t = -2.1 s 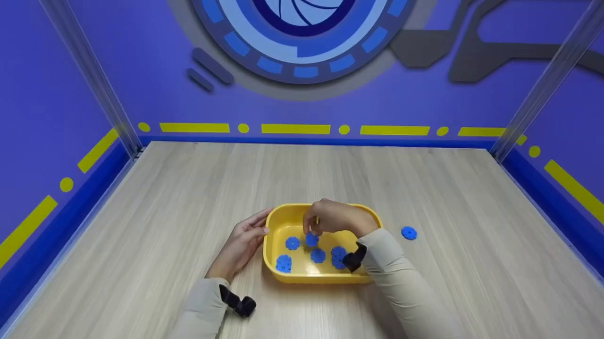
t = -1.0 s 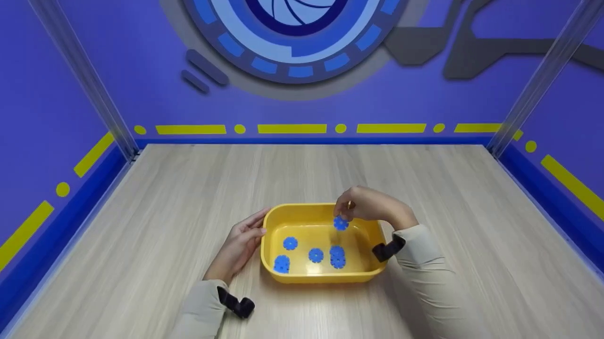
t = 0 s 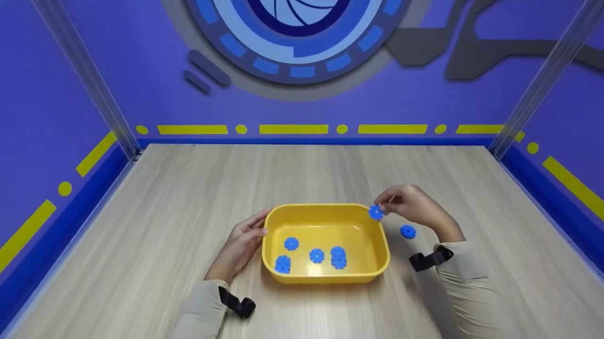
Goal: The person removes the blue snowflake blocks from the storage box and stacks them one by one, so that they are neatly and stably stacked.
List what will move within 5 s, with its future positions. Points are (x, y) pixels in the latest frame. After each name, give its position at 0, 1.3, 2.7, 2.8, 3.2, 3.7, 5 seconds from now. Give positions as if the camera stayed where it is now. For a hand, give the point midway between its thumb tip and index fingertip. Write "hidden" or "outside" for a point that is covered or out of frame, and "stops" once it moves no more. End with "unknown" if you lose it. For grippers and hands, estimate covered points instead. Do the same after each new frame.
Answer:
blue snowflake block: (377, 212) (404, 226) (407, 230) stops
right hand: (382, 210) (411, 224) (414, 227) (414, 226) (410, 216) (390, 208) (311, 232)

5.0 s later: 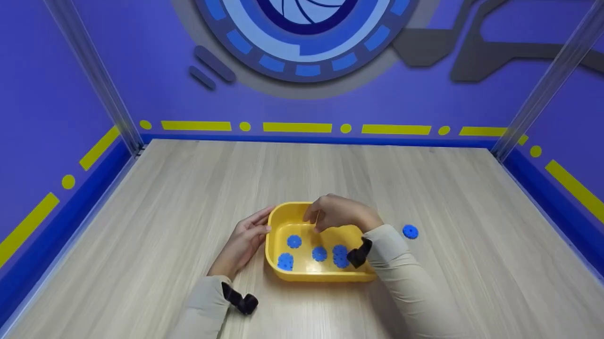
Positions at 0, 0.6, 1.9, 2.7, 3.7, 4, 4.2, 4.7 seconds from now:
blue snowflake block: (294, 241) (294, 241) (298, 242) (318, 227) (373, 216) (388, 215) (398, 217) (407, 224)
right hand: (314, 230) (297, 242) (303, 242) (321, 227) (379, 215) (396, 216) (403, 218) (414, 223)

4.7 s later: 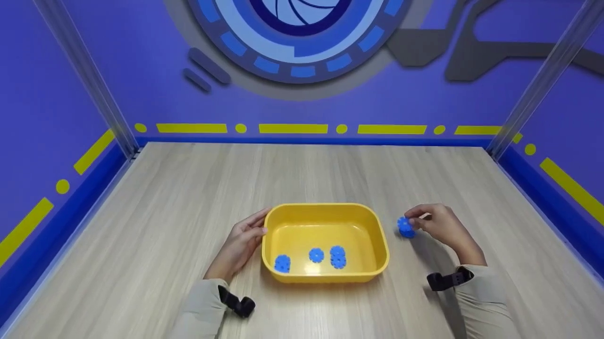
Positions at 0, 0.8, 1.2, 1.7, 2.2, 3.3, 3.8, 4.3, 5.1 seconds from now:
right hand: (411, 222) (414, 226) (414, 228) (412, 227) (410, 219) (360, 218) (336, 230) (321, 248) (320, 258)

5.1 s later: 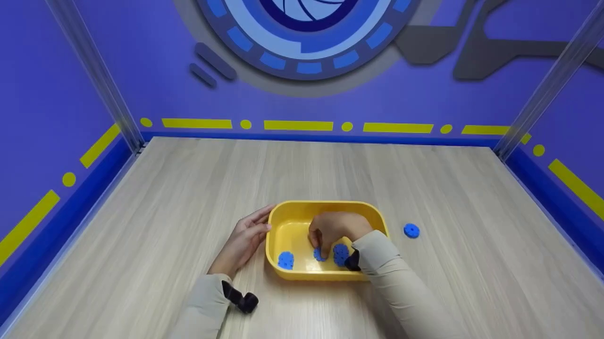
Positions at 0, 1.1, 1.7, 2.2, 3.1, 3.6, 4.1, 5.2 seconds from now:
blue snowflake block: (320, 253) (325, 236) (342, 221) (359, 213) (391, 208) (405, 219) (411, 226) (412, 229)
right hand: (324, 256) (331, 235) (346, 220) (364, 212) (397, 208) (412, 217) (418, 224) (421, 225)

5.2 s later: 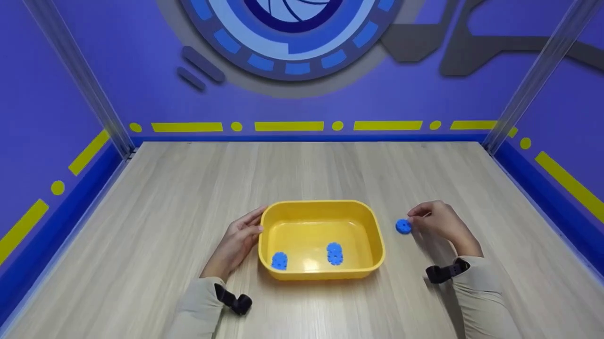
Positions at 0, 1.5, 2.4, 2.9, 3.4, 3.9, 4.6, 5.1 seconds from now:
blue snowflake block: (278, 264) (278, 264) (278, 264) (278, 264) (278, 263) (280, 259) (285, 258) (288, 250)
right hand: (412, 221) (343, 212) (293, 246) (283, 259) (281, 260) (285, 256) (289, 256) (293, 249)

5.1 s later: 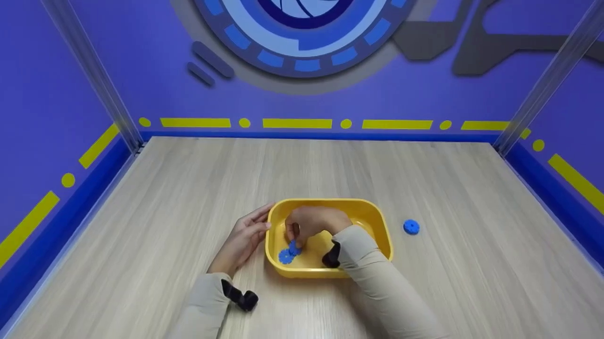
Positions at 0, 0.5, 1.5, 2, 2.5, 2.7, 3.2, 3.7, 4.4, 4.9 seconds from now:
blue snowflake block: (294, 248) (302, 239) (331, 217) (355, 208) (377, 207) (385, 207) (398, 215) (408, 221) (412, 224) (412, 225)
right hand: (300, 247) (305, 238) (334, 216) (359, 207) (382, 206) (391, 207) (404, 214) (415, 217) (419, 221) (419, 222)

